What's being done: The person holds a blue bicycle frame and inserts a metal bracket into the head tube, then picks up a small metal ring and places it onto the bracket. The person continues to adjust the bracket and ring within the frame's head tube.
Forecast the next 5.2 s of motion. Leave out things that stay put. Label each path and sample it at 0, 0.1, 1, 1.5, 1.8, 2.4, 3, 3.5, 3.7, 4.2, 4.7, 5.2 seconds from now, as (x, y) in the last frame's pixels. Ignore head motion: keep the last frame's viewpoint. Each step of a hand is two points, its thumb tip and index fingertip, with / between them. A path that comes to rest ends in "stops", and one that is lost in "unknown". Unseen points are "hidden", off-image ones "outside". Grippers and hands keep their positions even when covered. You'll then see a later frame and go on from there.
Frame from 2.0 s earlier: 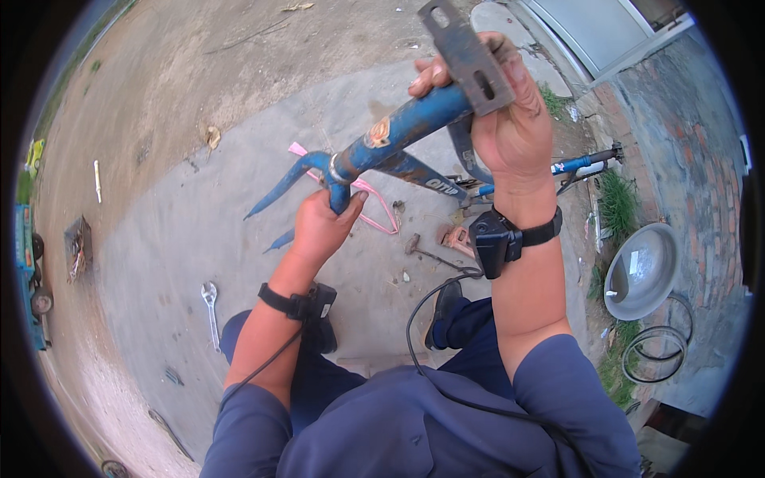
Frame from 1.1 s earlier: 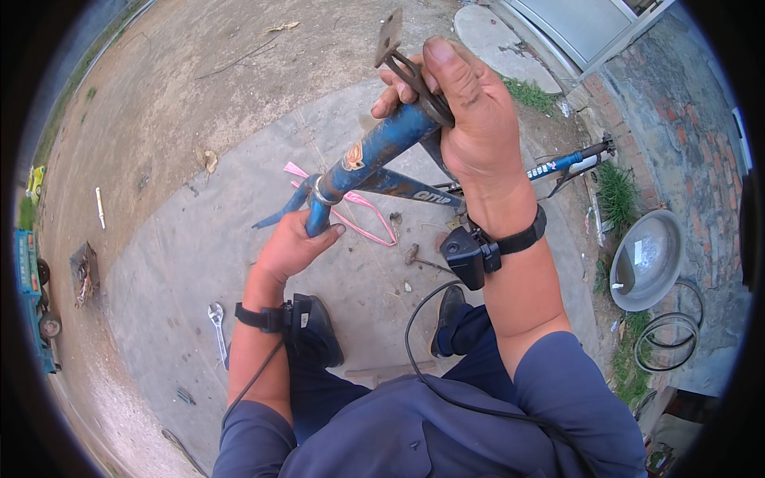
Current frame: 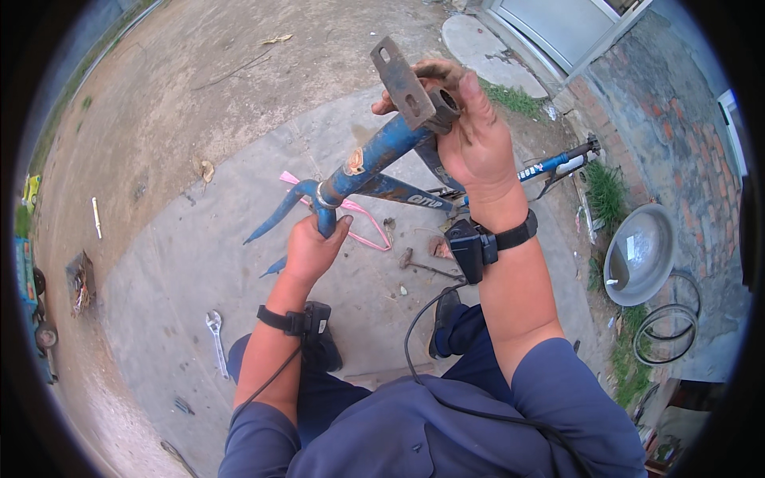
blue bicycle frame: (380, 152) (379, 151) (371, 157) (382, 156) (383, 152) (387, 149) (384, 156) (382, 157) (387, 152) (389, 149) (392, 148) (330, 168)
blue bicycle fork: (311, 195) (311, 194) (308, 194) (314, 195) (316, 194) (319, 190) (319, 198) (319, 195) (323, 191) (323, 189) (320, 190) (292, 216)
rusty slotted metal bracket: (403, 82) (403, 82) (407, 90) (408, 93) (404, 82) (410, 82) (400, 67) (398, 73) (406, 67) (414, 68) (426, 67) (314, 124)
small metal ring nut: (443, 106) (443, 106) (444, 111) hidden hidden hidden hidden hidden hidden hidden (464, 106) (367, 120)
left hand: (349, 221)/(331, 234) (348, 221)/(331, 234) (347, 223)/(330, 236) (353, 227)/(334, 239) (350, 224)/(333, 237) (353, 219)/(337, 231) (345, 234)/(327, 245) (347, 227)/(329, 236) (349, 223)/(335, 231) (354, 217)/(337, 232) (353, 219)/(333, 236) (314, 234)/(298, 223)
right hand: (476, 75)/(410, 69) (471, 103)/(411, 78) (401, 147)/(417, 96) (423, 107)/(458, 105) (422, 98)/(456, 105) (423, 89)/(455, 110) (427, 96)/(458, 106) (425, 90)/(452, 108) (429, 83)/(452, 103) (443, 85)/(454, 97) (398, 155)/(407, 152) (343, 169)/(349, 161)

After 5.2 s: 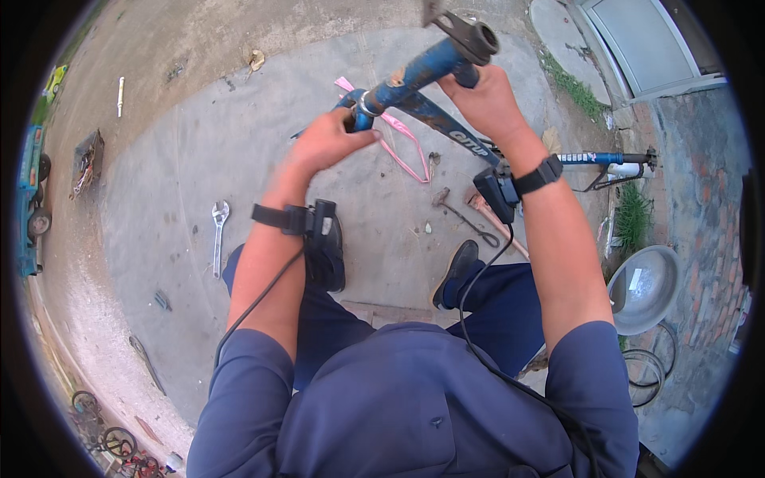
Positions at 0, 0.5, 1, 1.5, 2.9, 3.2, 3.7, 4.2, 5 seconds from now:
blue bicycle frame: (416, 74) (351, 93) (350, 78) (352, 79) (354, 83) (352, 85) (357, 82) (363, 79) (367, 77)
blue bicycle fork: (354, 112) (328, 130) (328, 130) (328, 130) (328, 130) (328, 130) hidden hidden (297, 139)
rusty slotted metal bracket: (442, 17) (321, 53) (321, 53) (320, 41) (321, 40) (325, 43) (328, 45) (338, 43) (345, 42)
small metal ring nut: (483, 39) (367, 48) (367, 48) (367, 48) (367, 48) (367, 48) (368, 46) (371, 46) (374, 47)
left hand: (376, 134)/(357, 122) (268, 70)/(283, 71) (254, 67)/(279, 69) (282, 48)/(295, 37) (256, 44)/(292, 33) (312, 59)/(322, 53) (363, 91)/(347, 70) (367, 89)/(353, 70) (368, 91)/(356, 68)
right hand: (435, 78)/(440, 74) (370, 97)/(378, 97) (370, 78)/(379, 78) (372, 84)/(380, 85) (374, 86)/(383, 89) (375, 85)/(382, 85) (375, 84)/(383, 88) (378, 86)/(388, 86) (380, 84)/(387, 83)

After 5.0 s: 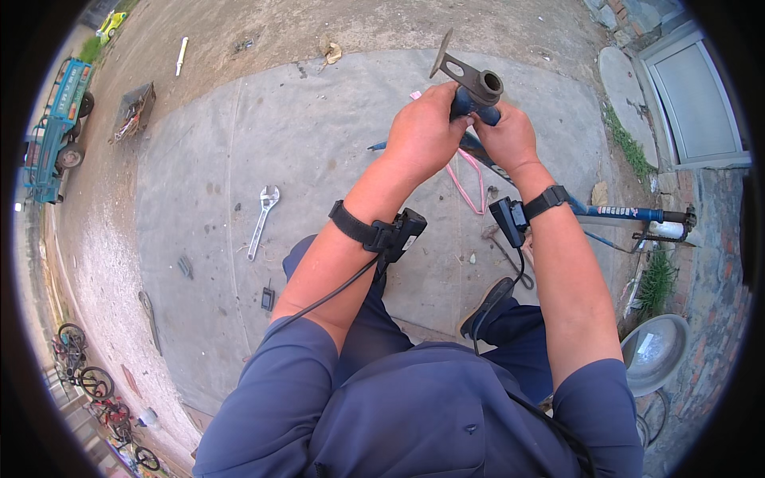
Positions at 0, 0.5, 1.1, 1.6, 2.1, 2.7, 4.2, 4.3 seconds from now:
blue bicycle frame: (463, 105) (463, 105) (463, 105) (463, 104) (465, 105) (449, 99) (556, 120) (556, 122)
blue bicycle fork: (378, 147) (378, 147) (379, 147) (378, 147) (380, 147) (408, 167) (482, 82) (480, 83)
rusty slotted metal bracket: (451, 66) (450, 66) (451, 65) (451, 66) (453, 65) (413, 50) hidden hidden
left hand: (465, 121)/(458, 95) (466, 121)/(457, 96) (466, 121)/(456, 97) (466, 121)/(457, 97) (468, 123)/(458, 97) (455, 113)/(445, 90) (454, 108)/(438, 76) (453, 107)/(437, 75)
right hand: (471, 114)/(476, 114) (471, 114)/(475, 113) (471, 113)/(476, 114) (472, 114)/(477, 115) (473, 114)/(479, 115) (470, 114)/(471, 114) (587, 80)/(588, 95) (587, 81)/(588, 96)

